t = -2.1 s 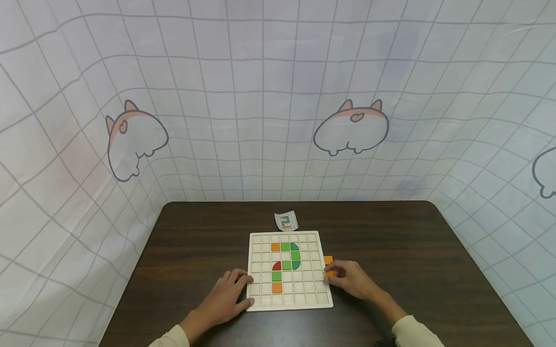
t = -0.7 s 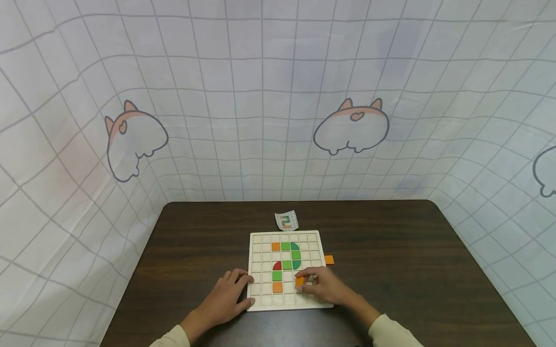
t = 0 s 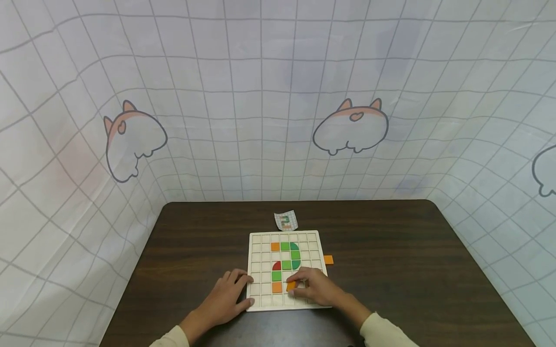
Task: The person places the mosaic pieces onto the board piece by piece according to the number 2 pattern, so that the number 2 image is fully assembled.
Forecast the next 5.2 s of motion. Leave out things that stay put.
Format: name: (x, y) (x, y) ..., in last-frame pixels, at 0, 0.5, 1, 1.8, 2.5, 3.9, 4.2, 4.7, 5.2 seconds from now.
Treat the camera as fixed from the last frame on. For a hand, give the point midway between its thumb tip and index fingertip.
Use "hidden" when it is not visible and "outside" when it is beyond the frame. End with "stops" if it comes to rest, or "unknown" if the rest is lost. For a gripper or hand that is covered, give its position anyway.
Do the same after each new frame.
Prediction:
right hand: (286, 283) (287, 281) (287, 283) (286, 283) (287, 283) (323, 256) stops

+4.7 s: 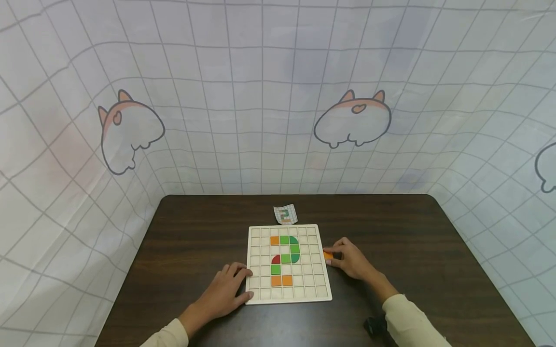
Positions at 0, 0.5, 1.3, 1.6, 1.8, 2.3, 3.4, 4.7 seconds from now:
orange square mosaic tile: (328, 255) (329, 255) (328, 255) (329, 255) (329, 255) (328, 257) (314, 265) (300, 277)
right hand: (323, 252) (323, 253) (323, 253) (323, 253) (323, 253) (320, 255) (308, 264) (295, 276)

